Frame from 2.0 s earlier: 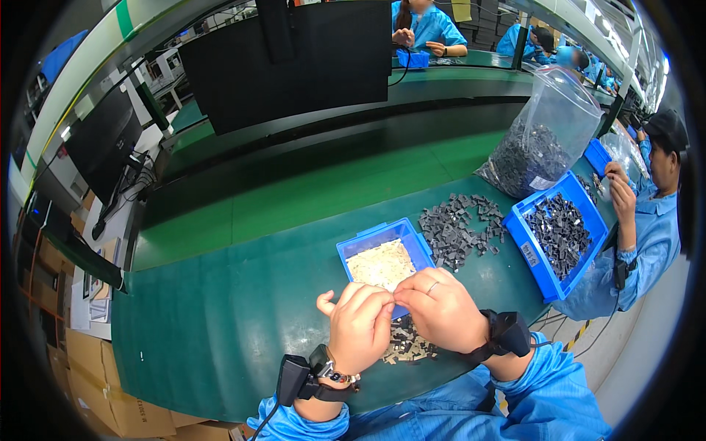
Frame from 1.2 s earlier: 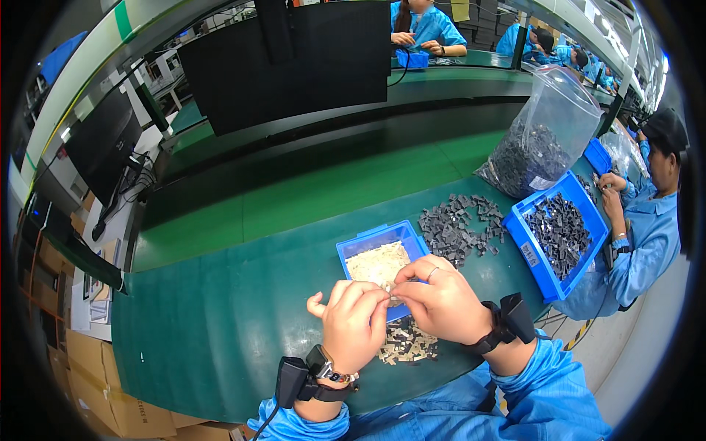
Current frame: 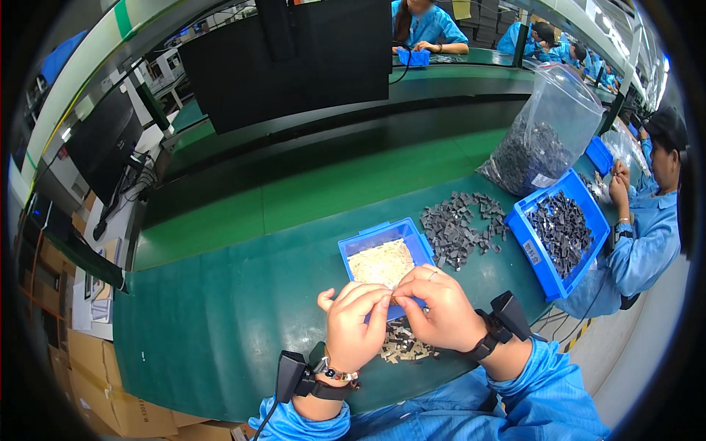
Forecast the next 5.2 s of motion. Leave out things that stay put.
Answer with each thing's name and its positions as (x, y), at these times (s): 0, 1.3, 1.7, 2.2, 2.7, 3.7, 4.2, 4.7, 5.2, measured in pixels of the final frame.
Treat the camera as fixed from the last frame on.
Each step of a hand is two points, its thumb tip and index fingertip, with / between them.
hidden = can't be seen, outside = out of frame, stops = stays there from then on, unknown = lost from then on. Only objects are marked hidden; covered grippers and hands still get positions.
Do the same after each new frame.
small black adhesive pad: (392, 292) (395, 305) (402, 297) hidden hidden (418, 291) stops
small dark grey plastic piece: hidden hidden hidden (476, 250) (466, 264) (407, 299) stops
left hand: (388, 298)/(390, 296) (387, 308)/(387, 313) (388, 306)/(392, 306) (389, 308)/(386, 271) (384, 310)/(392, 286) (390, 310)/(395, 311) stops
right hand: (402, 300)/(400, 299) (408, 317)/(402, 313) (405, 304)/(406, 300) (476, 258)/(477, 236) (465, 271)/(470, 237) (416, 301)/(414, 300) (414, 304)/(415, 304) (414, 303)/(416, 300) (413, 301)/(413, 298)

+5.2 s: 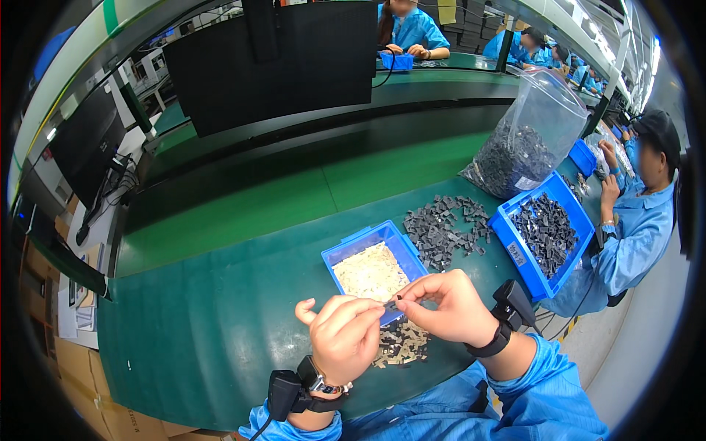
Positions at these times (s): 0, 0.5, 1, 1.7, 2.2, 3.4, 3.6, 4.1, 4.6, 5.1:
small black adhesive pad: (399, 298) (401, 299) (388, 309) (390, 322) hidden hidden hidden hidden hidden hidden
small dark grey plastic piece: (389, 305) (391, 308) (386, 316) (388, 324) hidden hidden hidden hidden hidden hidden
small black adhesive pad: hidden hidden hidden hidden hidden (407, 314) (390, 306) (382, 304) (382, 299) (378, 296)
left hand: (373, 315)/(380, 315) (374, 316)/(382, 319) (370, 315)/(376, 318) (376, 324)/(375, 328) (387, 324)/(382, 308) (390, 324)/(392, 316) (390, 321)/(389, 316) (380, 311)/(381, 313) (373, 307)/(375, 309) (370, 304)/(370, 304)
right hand: (398, 306)/(398, 302) (394, 309)/(397, 310) (394, 306)/(387, 291) (389, 330)/(394, 316) (539, 258)/(539, 239) (419, 316)/(417, 312) (404, 314)/(399, 308) (393, 312)/(386, 306) (396, 297)/(393, 296) (392, 299)/(384, 292)

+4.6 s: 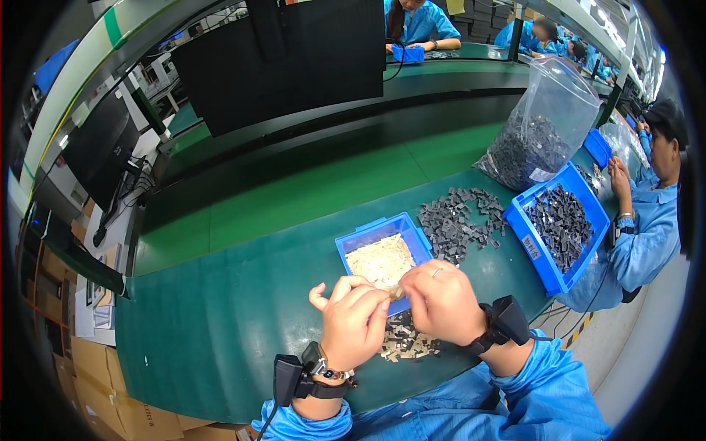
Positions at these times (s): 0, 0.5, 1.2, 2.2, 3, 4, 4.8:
left hand: (386, 301)/(388, 303) (383, 298)/(383, 298) (386, 299)/(388, 300) (385, 301)/(386, 305) (372, 297)/(372, 299) (385, 316)/(384, 319) (394, 315)/(377, 322)
right hand: (409, 291)/(406, 290) (405, 294)/(397, 286) (403, 299)/(396, 297) (404, 302)/(400, 300) (408, 300)/(406, 297) (413, 306)/(405, 303) (413, 313)/(402, 306)

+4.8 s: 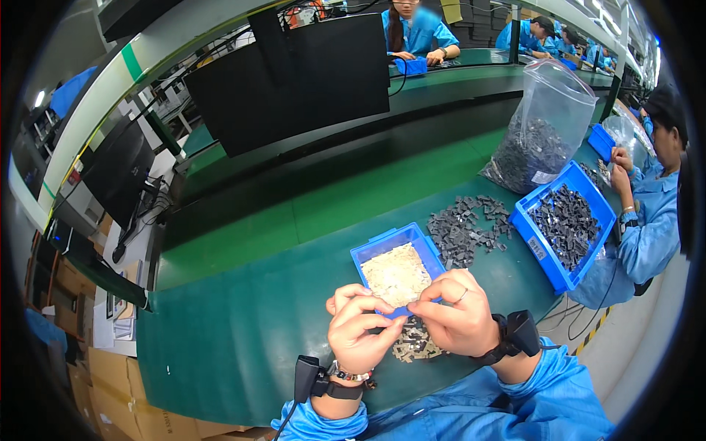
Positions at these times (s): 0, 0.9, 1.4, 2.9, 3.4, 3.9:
left hand: (405, 318)/(390, 325) (401, 319)/(395, 326) (403, 322)/(395, 331) (407, 315)/(411, 315) (398, 310)/(404, 310) (404, 311)/(406, 312)
right hand: (423, 315)/(412, 309) (429, 315)/(416, 308) (429, 315)/(415, 309) (424, 316)/(425, 313) (489, 253)/(492, 235) (478, 251)/(483, 233)

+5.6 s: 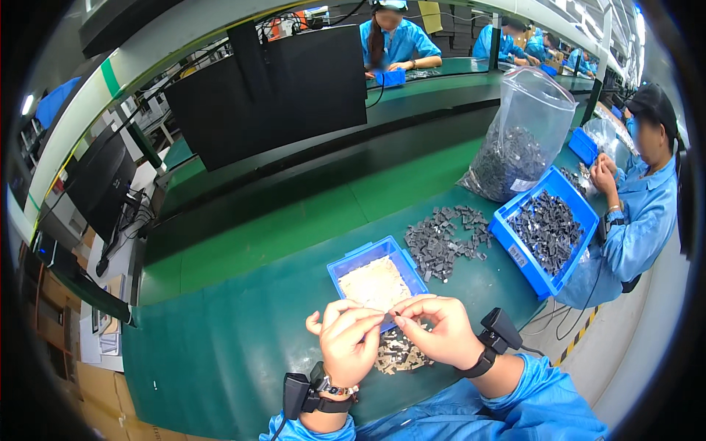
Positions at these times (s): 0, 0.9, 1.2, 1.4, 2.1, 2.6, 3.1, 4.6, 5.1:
small black adhesive pad: (397, 314) (392, 313) (394, 314) (398, 320) (402, 338) (393, 346) hidden hidden hidden
small dark grey plastic piece: (389, 318) (385, 318) (388, 319) (393, 324) (399, 341) (391, 350) (385, 342) hidden hidden
small black adhesive pad: hidden hidden hidden hidden hidden hidden hidden (422, 327) (413, 315)
left hand: (376, 323)/(382, 321) (376, 325)/(381, 321) (377, 325)/(383, 321) (382, 331)/(386, 328) (392, 339)/(393, 339) (392, 344)/(388, 346) (400, 343)/(374, 345) (376, 314)/(376, 310) (402, 333)/(399, 324)
right hand: (399, 322)/(395, 319) (393, 321)/(392, 318) (395, 321)/(393, 318) (399, 329)/(397, 325) (401, 337)/(409, 327) (397, 356)/(390, 346) (386, 351)/(391, 343) (426, 328)/(425, 325) (413, 321)/(410, 317)

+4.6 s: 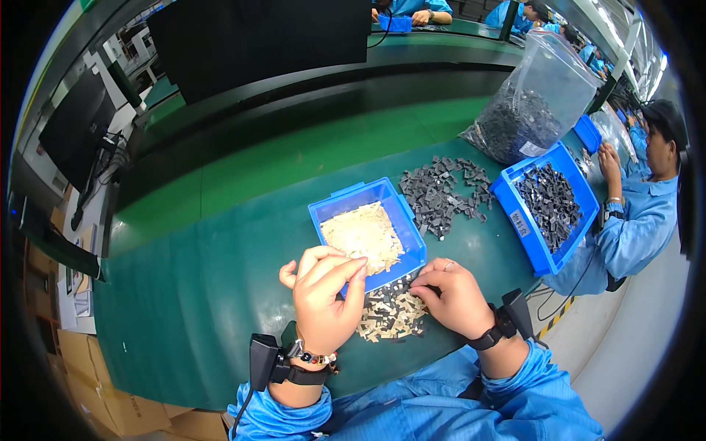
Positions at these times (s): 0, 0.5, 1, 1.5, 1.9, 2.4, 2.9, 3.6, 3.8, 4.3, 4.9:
small black adhesive pad: (411, 289) (407, 275) (379, 271) (380, 267) (376, 266) (376, 268) (373, 270) (390, 260) (382, 271) (384, 271) hidden
left hand: (363, 269)/(364, 264) (392, 294)/(389, 284) (375, 278)/(375, 280) (369, 276)/(371, 277) (365, 271)/(365, 273) (368, 274)/(369, 271) (367, 276)/(369, 277) (352, 268)/(354, 263) (364, 277)/(367, 280) (372, 280)/(373, 280) (356, 284)/(362, 285)
right hand: (415, 290)/(415, 287) (406, 281)/(403, 276) (387, 280)/(384, 273) (394, 265)/(391, 263) (393, 260)/(389, 253) (386, 274)/(384, 270) (383, 277)/(379, 274) (402, 266)/(399, 262) (398, 277)/(389, 273) (385, 283)/(387, 278) (471, 223)/(472, 206)

